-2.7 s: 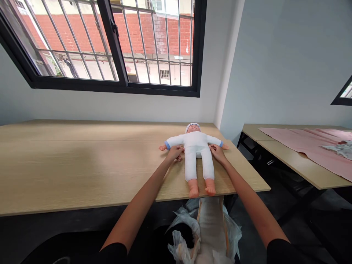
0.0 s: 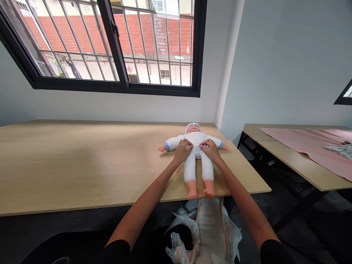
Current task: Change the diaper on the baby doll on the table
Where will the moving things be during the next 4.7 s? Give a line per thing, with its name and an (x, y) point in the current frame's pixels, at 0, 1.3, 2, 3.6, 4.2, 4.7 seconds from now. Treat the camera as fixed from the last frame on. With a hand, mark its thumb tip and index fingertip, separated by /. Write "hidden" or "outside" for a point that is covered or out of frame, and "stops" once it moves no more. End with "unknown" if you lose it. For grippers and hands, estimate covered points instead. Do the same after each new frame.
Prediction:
white diaper with orange print: (210, 236) (210, 236) (220, 236) (200, 224) (198, 232) (203, 235)
right hand: (200, 146)/(199, 146) (204, 148)/(201, 150) outside/(234, 232) (232, 197)/(225, 204) (222, 210)/(223, 231) (218, 218)/(217, 240)

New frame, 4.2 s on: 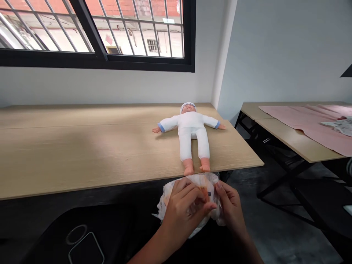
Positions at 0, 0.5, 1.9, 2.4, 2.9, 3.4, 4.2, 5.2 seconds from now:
white diaper with orange print: (194, 201) (198, 203) (199, 205) (199, 205) (198, 204) (199, 204) (189, 198) (201, 181)
left hand: (215, 202)/(204, 208) (204, 196)/(197, 209) (205, 200)/(198, 192) (206, 201)/(197, 189) (204, 196)/(195, 187) (201, 191)/(195, 188) (185, 189)/(184, 180) (184, 154)/(191, 157)
right hand: (215, 183)/(215, 200) (210, 190)/(210, 207) (207, 195)/(206, 207) (202, 199)/(201, 202) (205, 192)/(203, 198) (208, 189)/(207, 196) (195, 193)/(190, 187) (207, 182)/(208, 177)

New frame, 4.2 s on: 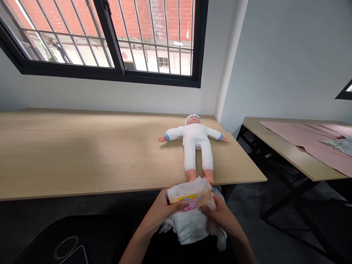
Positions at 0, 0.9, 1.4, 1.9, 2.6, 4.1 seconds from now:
baby doll in white outfit: (196, 140) (196, 140) (191, 141) (191, 138) (192, 129) (199, 125)
white diaper with orange print: (192, 211) (204, 194) (244, 179) (286, 163) (217, 160) (199, 168)
left hand: (191, 201)/(189, 191) (189, 165)/(196, 168) (183, 163)/(200, 164) (186, 159)/(199, 165) (190, 127)/(203, 129) (201, 111)/(219, 113)
right hand: (200, 206)/(194, 199) (211, 195)/(212, 190) unknown

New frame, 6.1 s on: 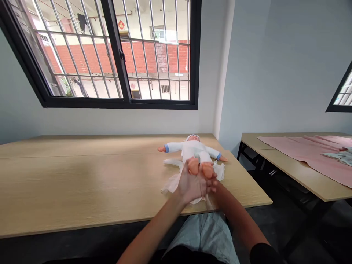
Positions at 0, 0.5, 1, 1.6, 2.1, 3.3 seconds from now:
white diaper with orange print: hidden (190, 179) (192, 180) (192, 181) (192, 181) (194, 163)
left hand: (197, 159)/(212, 165) (192, 185)/(203, 195) (185, 193)/(201, 191) (190, 187)/(186, 179) (183, 184)/(181, 172) (187, 171)/(190, 171)

